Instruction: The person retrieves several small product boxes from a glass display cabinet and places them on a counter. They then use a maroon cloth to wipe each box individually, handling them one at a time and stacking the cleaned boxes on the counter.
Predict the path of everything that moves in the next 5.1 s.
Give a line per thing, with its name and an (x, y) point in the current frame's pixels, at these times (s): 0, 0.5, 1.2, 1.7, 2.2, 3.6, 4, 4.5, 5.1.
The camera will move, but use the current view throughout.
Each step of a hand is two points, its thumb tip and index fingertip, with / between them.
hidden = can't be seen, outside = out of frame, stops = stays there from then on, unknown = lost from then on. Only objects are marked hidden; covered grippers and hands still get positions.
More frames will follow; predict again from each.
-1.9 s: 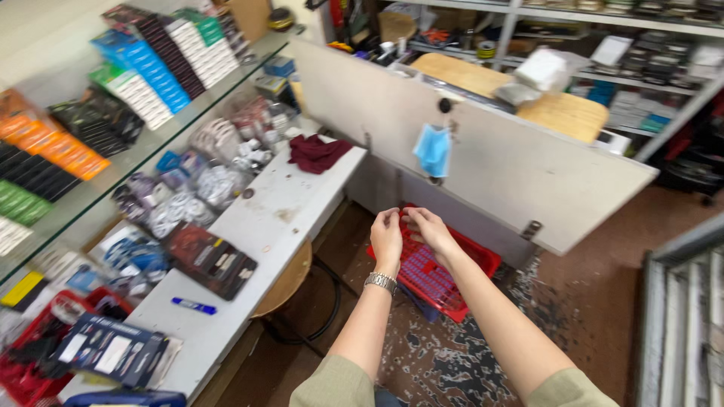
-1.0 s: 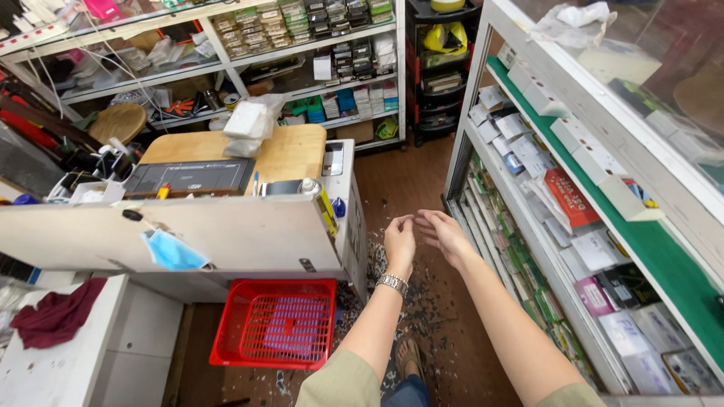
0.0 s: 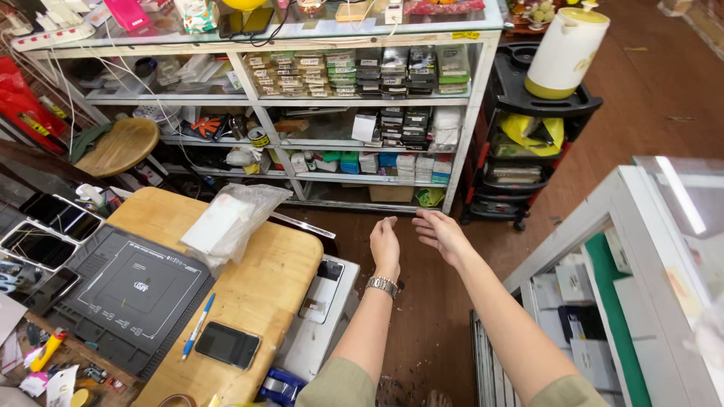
stack of red and black boxes with a white flap: (364, 127) (364, 127) (364, 127) (364, 132) (364, 134) (391, 163) (411, 234) (399, 394) outside
left hand: (385, 219)/(395, 217) (370, 157)/(362, 161) (344, 129)/(347, 137) (346, 133)/(352, 138) (339, 126)/(355, 139) (371, 171)/(390, 173) (385, 243)/(409, 243) (365, 400)/(396, 384) outside
right hand: (426, 212)/(418, 212) (410, 160)/(405, 164) (381, 139)/(387, 139) (373, 146)/(378, 145) (385, 133)/(384, 143) (412, 182)/(395, 193) (433, 245)/(410, 253) (433, 382)/(407, 376) outside

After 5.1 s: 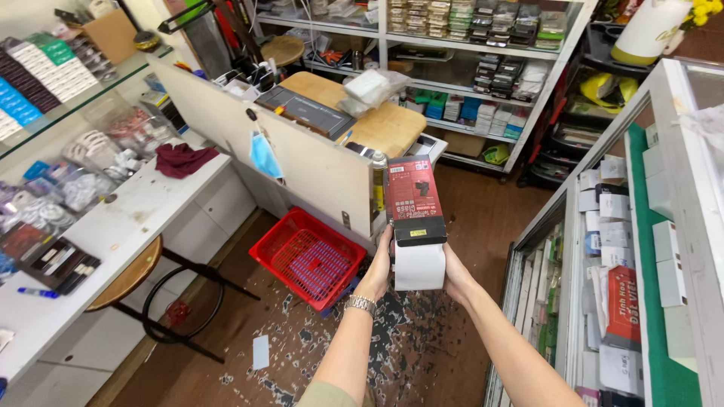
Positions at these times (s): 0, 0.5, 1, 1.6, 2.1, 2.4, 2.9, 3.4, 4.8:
stack of red and black boxes with a white flap: (416, 219) (286, 268) (115, 265) (51, 211) (44, 212) (61, 223) (46, 228) (21, 215) hidden
left hand: (387, 227)/(406, 230) (269, 273)/(301, 273) (119, 278)/(170, 272) (47, 232)/(86, 229) (41, 232)/(72, 229) (3, 234)/outside (12, 256)/outside (103, 183)/(105, 179) (440, 167)/(437, 160)
right hand: (442, 235)/(422, 239) (327, 270)/(311, 278) (187, 260)/(184, 269) (115, 213)/(115, 228) (108, 216)/(111, 230) (106, 222)/(114, 234) (91, 224)/(101, 237) (133, 169)/(142, 171) (462, 175)/(459, 174)

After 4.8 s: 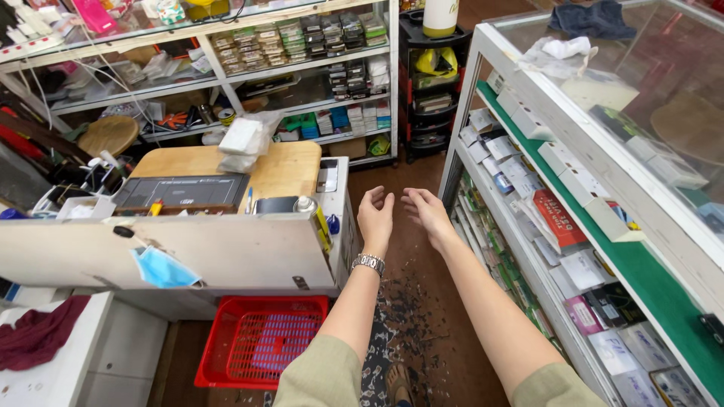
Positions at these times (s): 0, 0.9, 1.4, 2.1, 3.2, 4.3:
left hand: (391, 194)/(381, 189) (365, 78)/(364, 80) (340, 61)/(340, 66) (328, 79)/(326, 82) (328, 108)/(328, 111) (331, 77)/(342, 86)
right hand: (413, 192)/(406, 191) (389, 80)/(384, 85) (365, 63)/(363, 69) (352, 81)/(350, 83) (350, 93)/(350, 101) (356, 75)/(349, 87)

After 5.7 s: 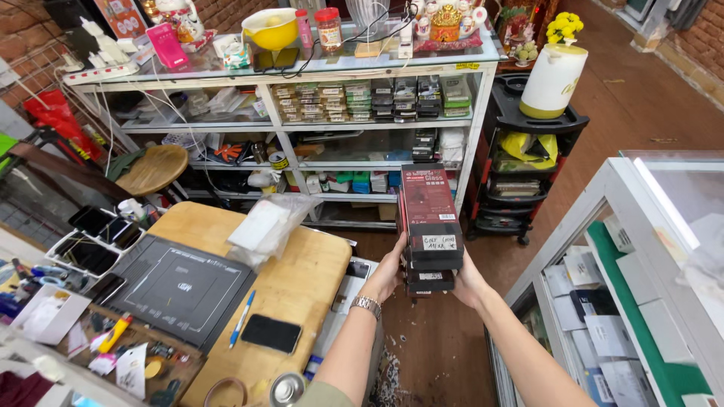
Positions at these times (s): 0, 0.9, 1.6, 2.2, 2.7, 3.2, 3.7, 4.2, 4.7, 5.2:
stack of maroon boxes with handwritten labels: (430, 226) outside outside outside outside outside outside outside stops
left hand: (404, 234)/(423, 245) outside outside outside outside outside outside outside outside outside
right hand: (459, 239)/(433, 242) outside outside outside outside outside outside outside outside outside

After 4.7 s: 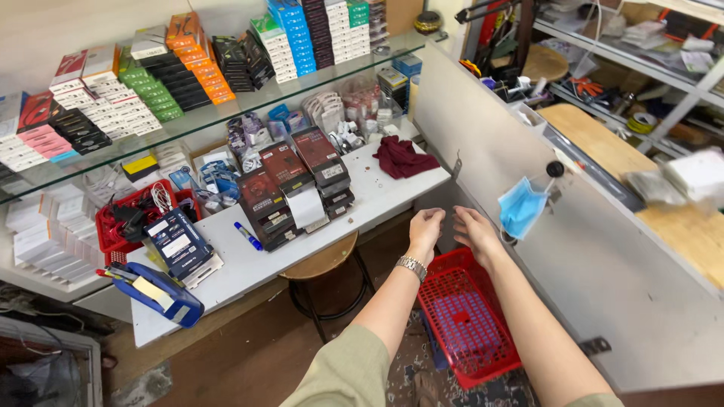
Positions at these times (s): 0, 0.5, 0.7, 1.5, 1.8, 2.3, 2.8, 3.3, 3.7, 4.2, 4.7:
left hand: (441, 212)/(442, 211) (538, 302)/(537, 298) (608, 350)/(604, 345) outside outside outside outside outside outside outside outside
right hand: (460, 210)/(455, 208) (556, 318)/(543, 307) (631, 373)/(613, 359) outside outside outside outside outside outside outside outside

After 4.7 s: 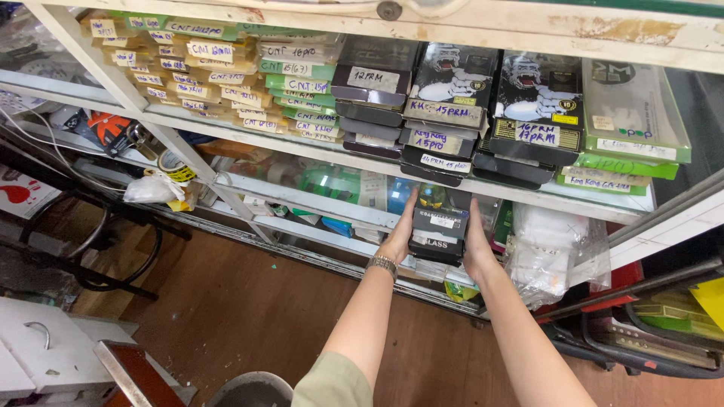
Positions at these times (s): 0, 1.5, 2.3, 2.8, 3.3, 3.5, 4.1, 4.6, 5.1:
stack of black boxes with a yellow and blue top: (441, 224) outside outside hidden hidden hidden hidden hidden outside
left hand: (414, 189)/(430, 198) outside unknown
right hand: (475, 201)/(461, 203) outside unknown

